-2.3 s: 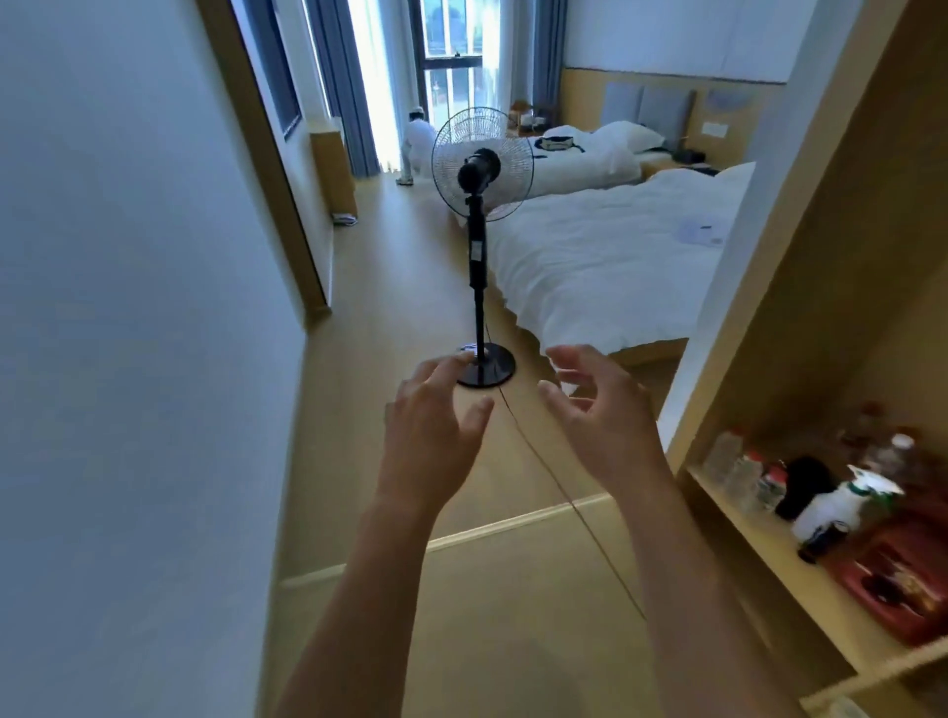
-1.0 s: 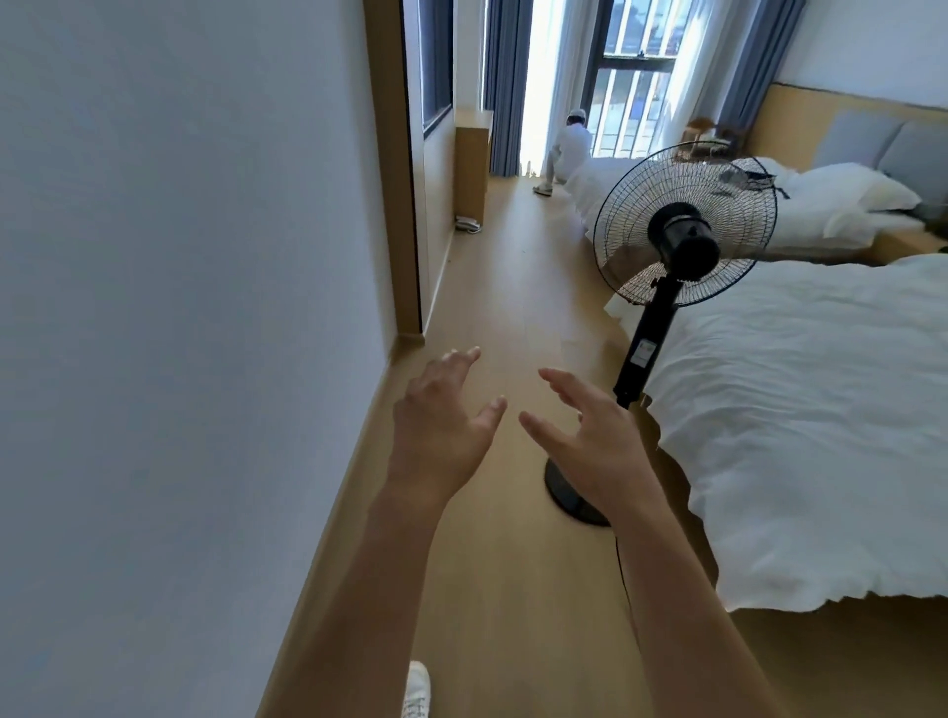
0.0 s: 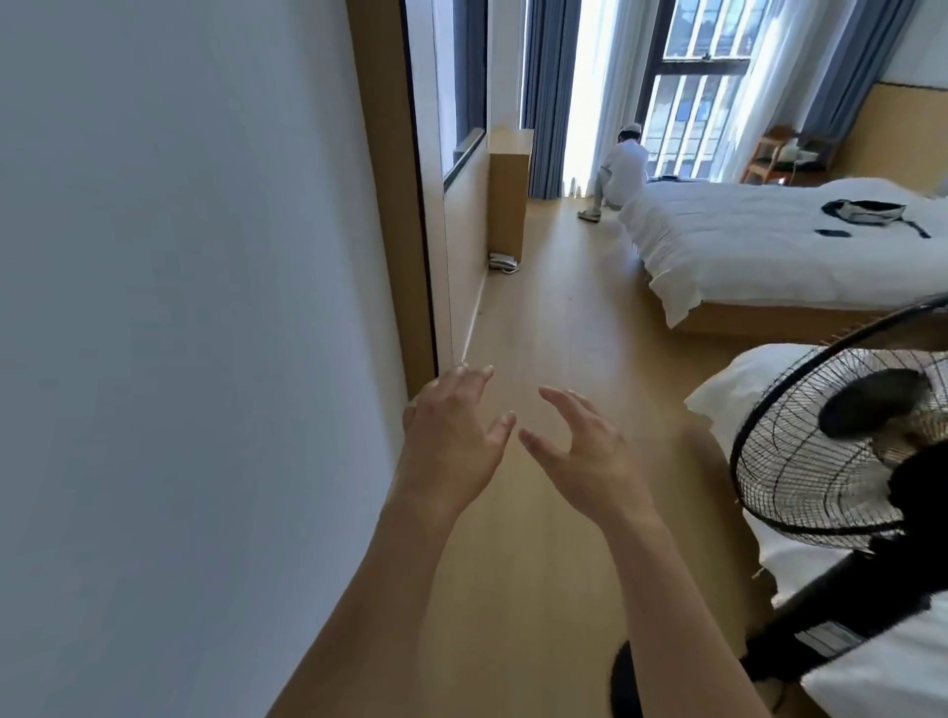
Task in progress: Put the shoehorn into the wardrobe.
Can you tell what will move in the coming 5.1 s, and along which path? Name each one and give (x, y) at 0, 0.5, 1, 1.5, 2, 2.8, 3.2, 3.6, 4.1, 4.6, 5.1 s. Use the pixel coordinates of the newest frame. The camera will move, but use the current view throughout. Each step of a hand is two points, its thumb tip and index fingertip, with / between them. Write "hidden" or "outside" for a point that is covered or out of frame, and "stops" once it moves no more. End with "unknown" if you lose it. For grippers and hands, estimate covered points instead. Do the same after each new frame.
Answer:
left hand: (513, 410)/(489, 359) (534, 291)/(521, 265) (538, 213)/(534, 193) (572, 195)/(569, 179) (644, 177)/(644, 164) (735, 158)/(744, 150) (793, 156)/(803, 148) (864, 152)/(874, 145) outside outside outside
right hand: (521, 427)/(540, 385) (546, 306)/(560, 285) (555, 217)/(571, 209) (587, 197)/(602, 187) (653, 182)/(668, 173) (737, 171)/(758, 166) (795, 165)/(817, 159) (860, 163)/(882, 158) (947, 163)/outside outside outside

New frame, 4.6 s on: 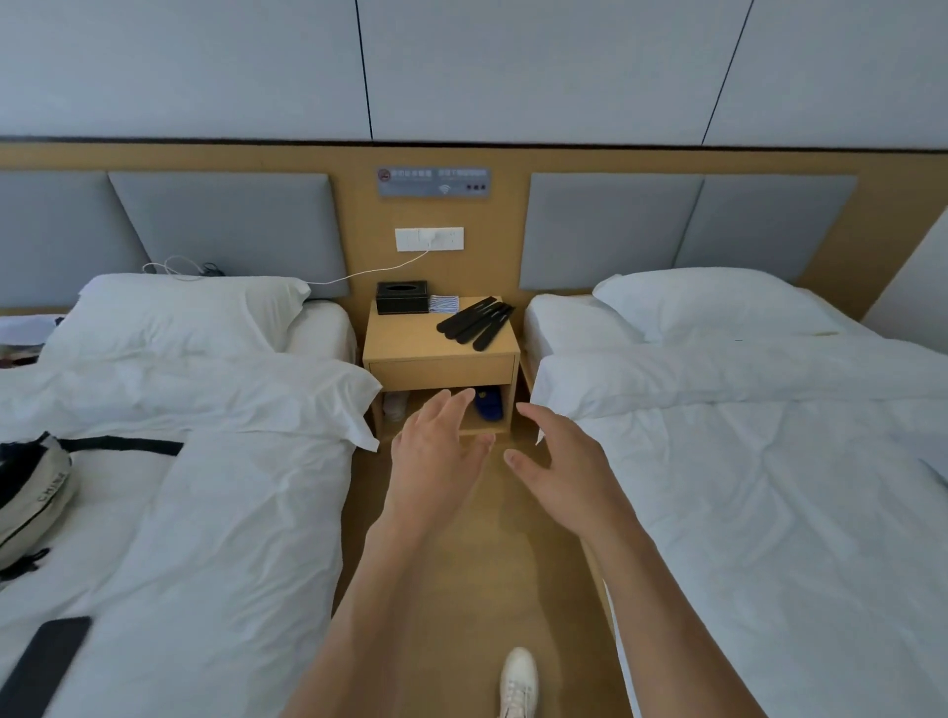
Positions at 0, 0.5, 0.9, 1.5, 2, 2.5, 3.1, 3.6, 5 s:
black shoehorn: (465, 314) (465, 314) (465, 314) (465, 314) (465, 314) (465, 314) (481, 285) (518, 207) (918, 94)
black shoehorn: (493, 327) (493, 327) (493, 327) (493, 327) (493, 327) (493, 327) (516, 298) (536, 221) (915, 100)
left hand: (492, 428)/(472, 384) (475, 287)/(463, 266) (484, 272)/(475, 257) (470, 267)/(468, 262) (457, 300)/(453, 301) (455, 317)/(452, 318) (464, 286)/(462, 287) (497, 216)/(497, 213) (816, 144)/(825, 145)
right hand: (504, 449)/(516, 397) (483, 298)/(489, 273) (492, 276)/(496, 258) (485, 270)/(494, 267) (490, 311)/(497, 319) (495, 335)/(496, 332) (511, 304)/(512, 303) (523, 233)/(534, 228) (854, 187)/(908, 168)

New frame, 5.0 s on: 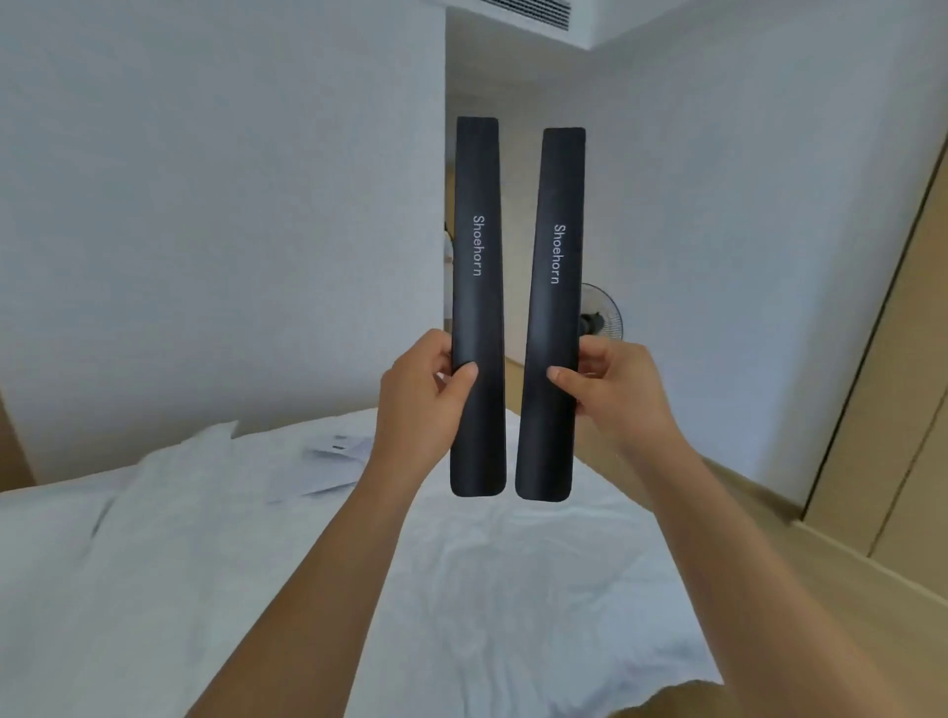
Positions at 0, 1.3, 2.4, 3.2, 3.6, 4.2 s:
black shoehorn: (477, 306) (882, 304) (835, 273) (733, 258) (699, 260) (645, 255)
black shoehorn: (552, 315) (938, 317) (872, 283) (759, 262) (721, 262) (662, 255)
left hand: (471, 360)/(466, 357) (865, 332)/(862, 330) (836, 291)/(836, 290) (747, 269)/(746, 266) (713, 269)/(711, 267) (654, 262)/(653, 259)
right hand: (551, 372)/(547, 349) (929, 353)/(924, 337) (868, 302)/(865, 298) (757, 275)/(758, 270) (723, 272)/(720, 269) (664, 264)/(661, 262)

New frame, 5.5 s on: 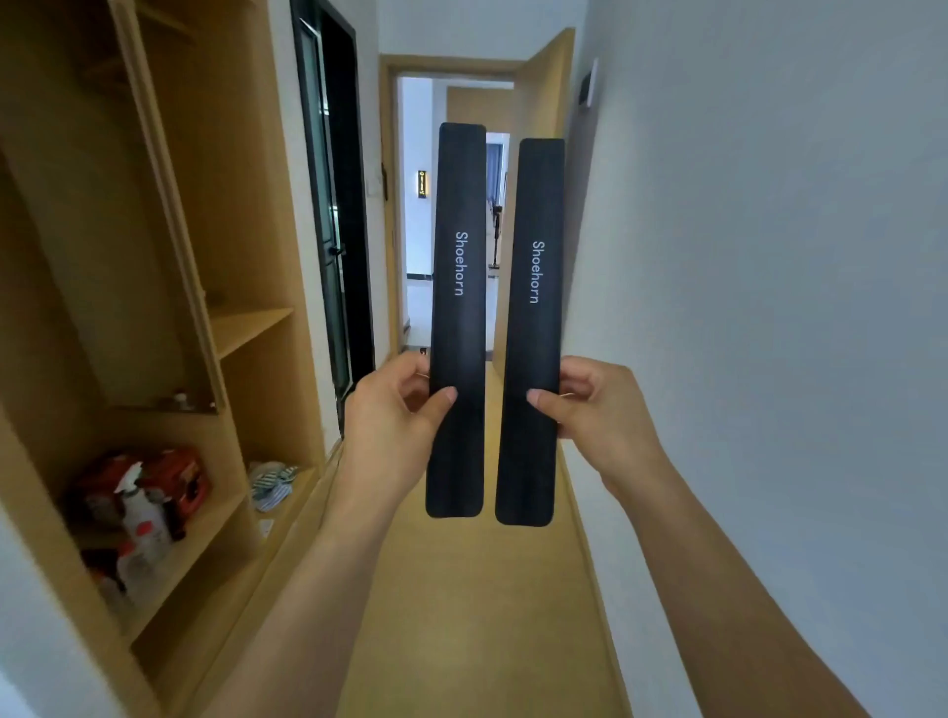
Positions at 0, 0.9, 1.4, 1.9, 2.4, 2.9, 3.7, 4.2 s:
black shoehorn: (458, 320) (387, 236) (318, 220) (257, 200) (202, 180) (128, 163) (45, 133) (40, 140)
black shoehorn: (532, 332) (413, 235) (345, 222) (279, 202) (219, 183) (156, 172) (109, 155) (105, 155)
left hand: (454, 388)/(452, 372) (385, 268)/(384, 263) (318, 248)/(317, 241) (254, 226)/(254, 221) (199, 204)/(198, 199) (117, 187)/(124, 185) (24, 155)/(42, 155) (20, 159)/(34, 159)
right hand: (528, 390)/(524, 371) (413, 271)/(408, 264) (346, 251)/(343, 244) (272, 229)/(270, 221) (208, 206)/(206, 198) (146, 195)/(146, 187) (101, 176)/(98, 168) (96, 175)/(94, 168)

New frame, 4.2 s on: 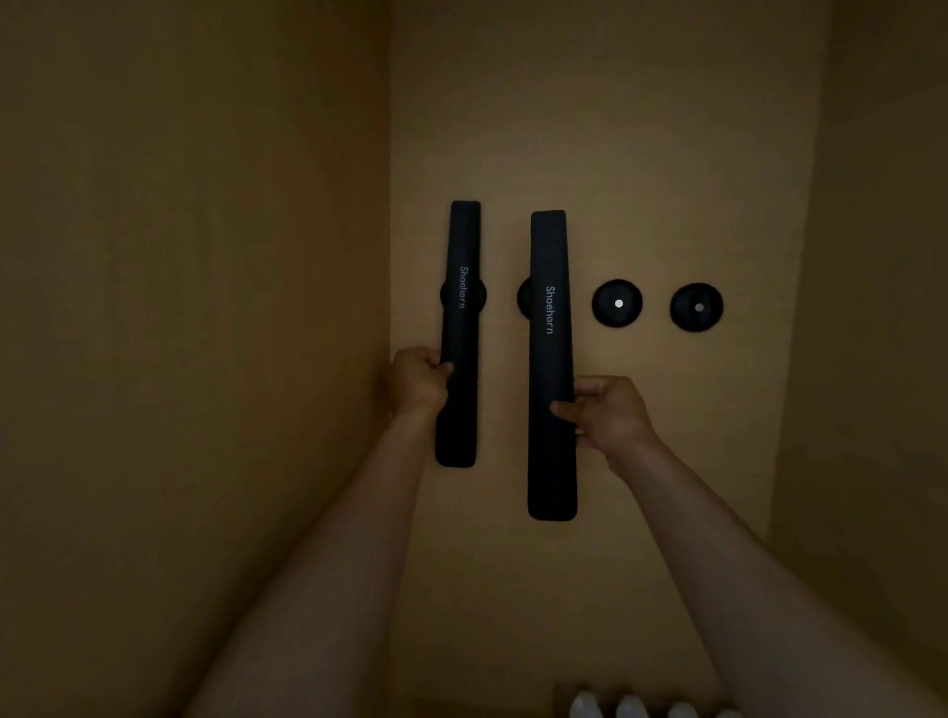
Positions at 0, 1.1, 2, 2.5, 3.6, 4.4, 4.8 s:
black shoehorn: (551, 366) (544, 348) (542, 342) stops
left hand: (446, 367)/(444, 369) (457, 359)/(446, 357) (447, 362)/(452, 364) (443, 363)/(450, 365) (547, 386)/(518, 343) outside unknown
right hand: (548, 407)/(547, 392) (542, 386)/(547, 371) (558, 374)/(560, 370) (558, 371)/(561, 367) (602, 431)/(623, 392) outside unknown

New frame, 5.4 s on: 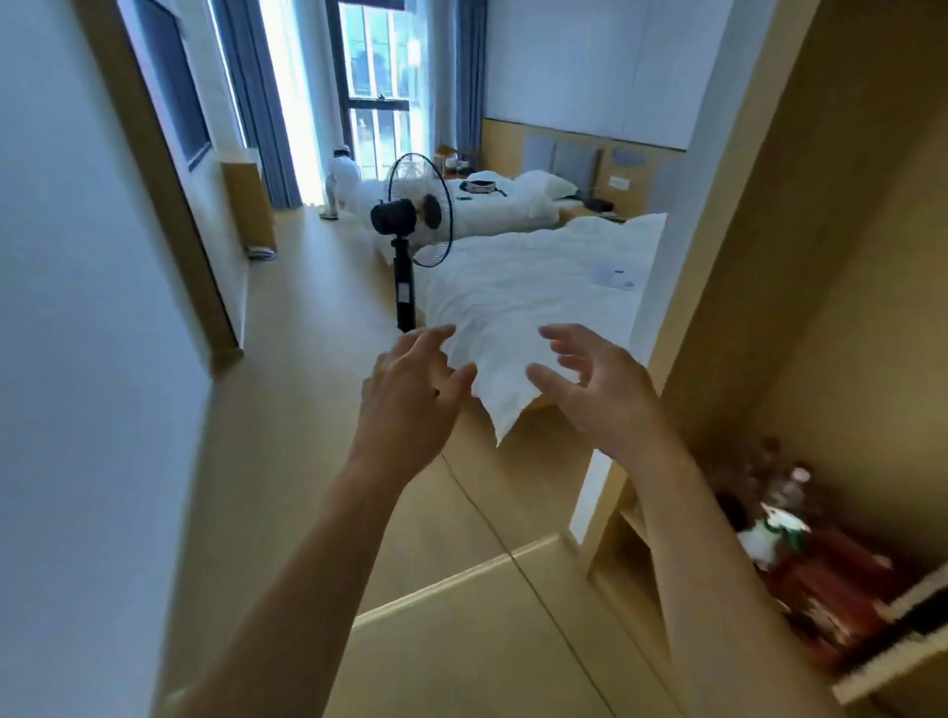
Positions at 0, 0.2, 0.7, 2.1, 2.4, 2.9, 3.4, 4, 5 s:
left hand: (470, 363)/(453, 323) (386, 338)/(373, 307) (296, 240)/(286, 229) (239, 151)/(234, 144) (254, 149)/(249, 145) (283, 142)/(282, 136) (319, 144)/(320, 140) (372, 138)/(374, 135) (449, 144)/(454, 142)
right hand: (527, 362)/(538, 325) (422, 341)/(430, 312) (322, 238)/(325, 226) (251, 159)/(255, 154) (263, 154)/(265, 149) (289, 147)/(296, 141) (323, 151)/(331, 148) (372, 145)/(379, 144) (450, 148)/(458, 147)

